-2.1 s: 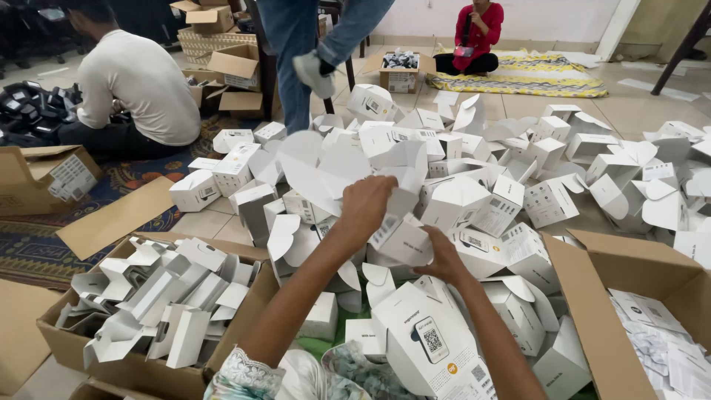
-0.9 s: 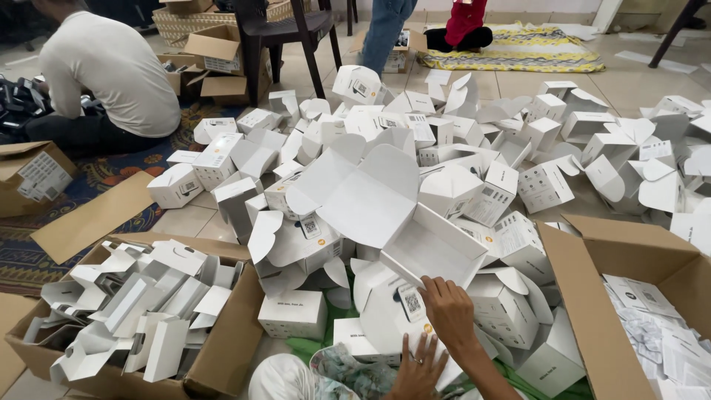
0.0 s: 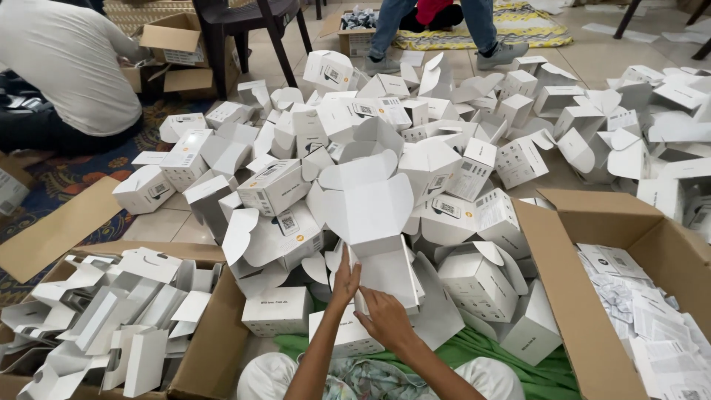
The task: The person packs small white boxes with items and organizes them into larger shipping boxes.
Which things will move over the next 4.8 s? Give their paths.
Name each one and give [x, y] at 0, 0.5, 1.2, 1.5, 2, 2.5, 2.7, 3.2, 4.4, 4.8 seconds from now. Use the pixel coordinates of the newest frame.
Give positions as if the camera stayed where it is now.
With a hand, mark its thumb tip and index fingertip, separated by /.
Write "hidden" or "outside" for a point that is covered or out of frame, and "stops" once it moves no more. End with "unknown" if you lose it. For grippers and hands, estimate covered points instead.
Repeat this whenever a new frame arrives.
white product box with hinged lid: [375, 244] [369, 262] stops
folded white cardboard insert with slot: hidden hidden [625, 366] [621, 358] [569, 297] [501, 287] [453, 272] [277, 307] [122, 311] [122, 311]
left hand: [359, 261]/[345, 242] [484, 301]/[494, 286] [557, 371]/[583, 360] [558, 370]/[585, 360] [564, 308]/[544, 287] [485, 278]/[485, 282] [435, 270]/[434, 265] [264, 313]/[287, 307] [107, 330]/[86, 352] [215, 290]/[211, 283]
right hand: [357, 314]/[362, 288] [524, 269]/[528, 266] [618, 378]/[638, 375] [613, 384]/[632, 372] [590, 301]/[597, 284] [648, 354]/[651, 349] [596, 280]/[596, 276] [294, 307]/[296, 284] [183, 340]/[177, 310] [269, 284]/[265, 279]

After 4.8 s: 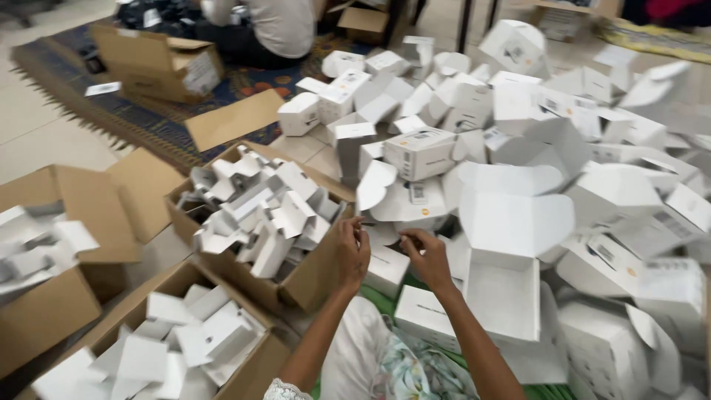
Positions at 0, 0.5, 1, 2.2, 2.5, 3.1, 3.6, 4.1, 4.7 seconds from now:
left hand: [361, 228]/[359, 220] outside outside outside outside outside outside outside outside
right hand: [405, 242]/[402, 236] outside outside outside outside outside outside outside outside

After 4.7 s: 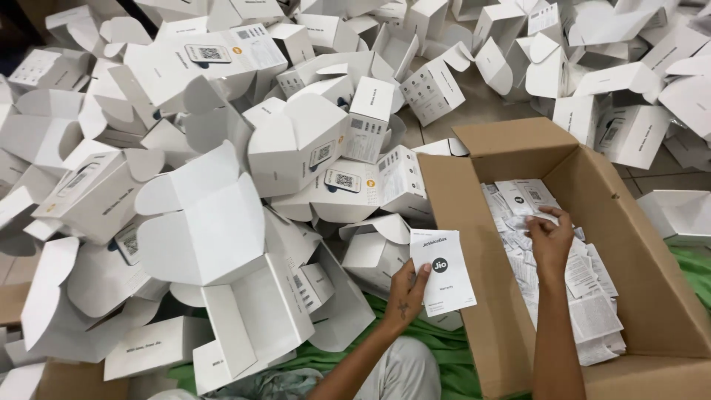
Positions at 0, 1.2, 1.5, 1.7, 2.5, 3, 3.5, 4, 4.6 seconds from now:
white product box with hinged lid: [239, 283] [249, 285] [237, 301] [236, 301] [180, 352] [212, 326] [209, 334] [227, 328] [211, 325]
folded white cardboard insert with slot: hidden outside outside outside outside [183, 338] [197, 339] [216, 345] [192, 352]
white QR code leaflet: [433, 273] [177, 353] [222, 352] [214, 353] hidden hidden hidden hidden hidden
white Jio logo leaflet: [443, 271] [180, 350] [226, 349] [213, 351] [192, 385] [192, 385] [192, 385] hidden hidden
small white label slip: [544, 218] [193, 327] [233, 339] hidden hidden hidden hidden hidden hidden
left hand: [429, 264]/[433, 267] [196, 335]/[189, 337] [214, 365]/[218, 367] [206, 362]/[210, 367] outside [193, 373]/[168, 357] [203, 390]/[144, 389] [206, 391]/[175, 363] outside
right hand: [536, 220]/[545, 213] [198, 341]/[205, 320] [235, 353]/[238, 344] [219, 358]/[217, 347] [127, 390]/[134, 369] [201, 327]/[189, 289] [208, 323]/[189, 298] [226, 313]/[215, 309] outside

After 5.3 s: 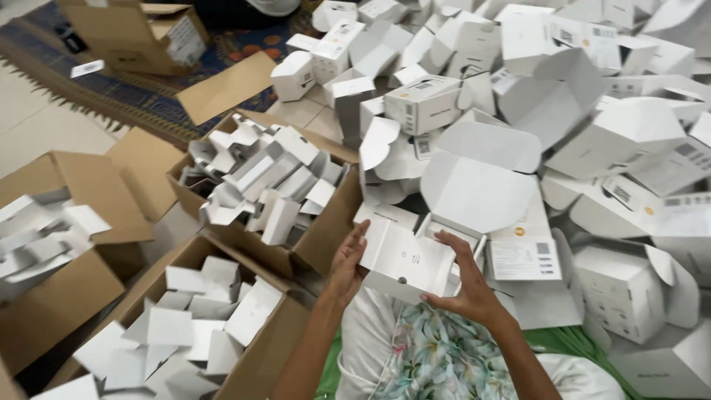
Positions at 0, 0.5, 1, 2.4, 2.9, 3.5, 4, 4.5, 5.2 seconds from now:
white product box with hinged lid: [455, 236] [455, 236] [466, 227] [466, 231] [441, 253] [440, 258] [442, 268] [445, 268] [463, 248]
white cardboard insert with round hole: [407, 262] [458, 259] [457, 240] [457, 245] hidden hidden hidden hidden hidden
left hand: [359, 239]/[364, 222] [423, 271]/[436, 214] [424, 239]/[449, 209] [439, 196]/[438, 192] [418, 252]/[420, 242] [419, 267]/[426, 244] [405, 267]/[414, 243] [398, 236]/[414, 246] [420, 230]/[426, 230]
right hand: [424, 304]/[442, 236] [473, 277]/[489, 222] [468, 258]/[483, 202] [513, 227]/[524, 219] [467, 267]/[491, 243] [460, 272]/[490, 240] [451, 287]/[479, 257] [500, 272]/[486, 265] [523, 261]/[518, 247]

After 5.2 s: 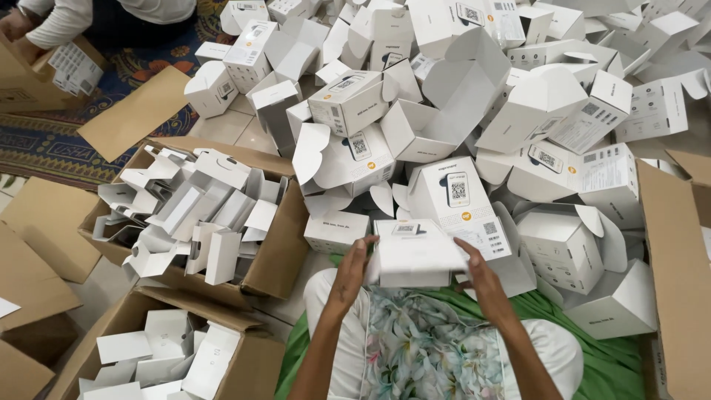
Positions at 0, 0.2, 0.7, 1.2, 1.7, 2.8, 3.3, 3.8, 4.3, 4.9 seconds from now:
white product box with hinged lid: [413, 253] [413, 239] [417, 239] [418, 251] [423, 258] [467, 344] hidden hidden hidden hidden
white product box with QR print: [462, 207] [462, 207] [462, 207] [462, 207] [462, 207] [462, 207] [462, 207] [462, 207] [472, 215] [510, 263]
left hand: [367, 245]/[374, 241] [390, 228]/[383, 208] [384, 232]/[382, 214] [398, 273]/[391, 217] [398, 270]/[391, 251] [469, 325]/[467, 322] outside [428, 215]/[428, 201] [450, 267]/[445, 232] [485, 268]/[492, 234]
right hand: [472, 258]/[465, 240] [466, 226]/[457, 216] [452, 228]/[457, 228] [440, 283]/[440, 212] [439, 289]/[430, 257] [529, 342]/[519, 307] outside [525, 238]/[526, 229] [484, 290]/[498, 232] [551, 279]/[558, 222]

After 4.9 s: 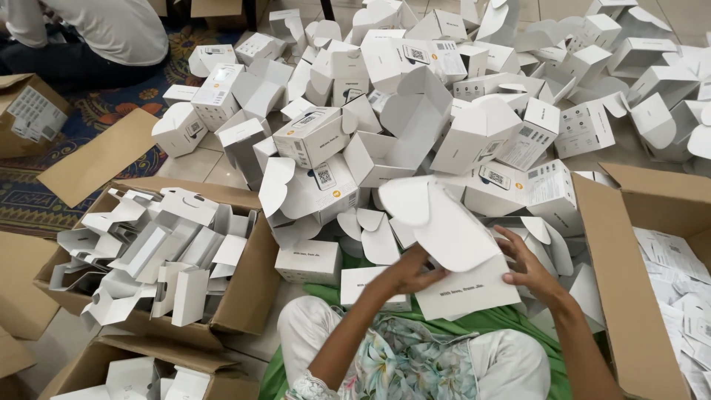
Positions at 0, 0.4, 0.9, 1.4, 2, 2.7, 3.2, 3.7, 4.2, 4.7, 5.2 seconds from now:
white product box with QR print: [461, 267] [425, 278] [388, 235] [381, 243] [366, 249] stops
white QR code leaflet: hidden hidden hidden hidden outside outside [654, 283] [637, 302] [649, 307] [633, 306] [635, 306]
white Jio logo leaflet: hidden hidden hidden hidden hidden hidden hidden [634, 326] [648, 327] [575, 307] [601, 280]
left hand: [442, 275]/[445, 243] [385, 228]/[375, 203] [362, 247]/[355, 211] [348, 247]/[343, 235] [568, 319]/[585, 308] [616, 365]/[629, 353] [643, 292]/[624, 285] [624, 311]/[594, 282] [626, 315]/[608, 265] [627, 307]/[617, 306] [611, 281]/[601, 287]
right hand: [499, 279]/[502, 229] [475, 273]/[457, 262] [421, 231]/[416, 218] [403, 265]/[412, 241] [659, 314]/[664, 312] [677, 339]/outside [678, 303]/[664, 295] [644, 345]/[656, 317] [664, 328]/[668, 322] outside [636, 330]/[644, 321]

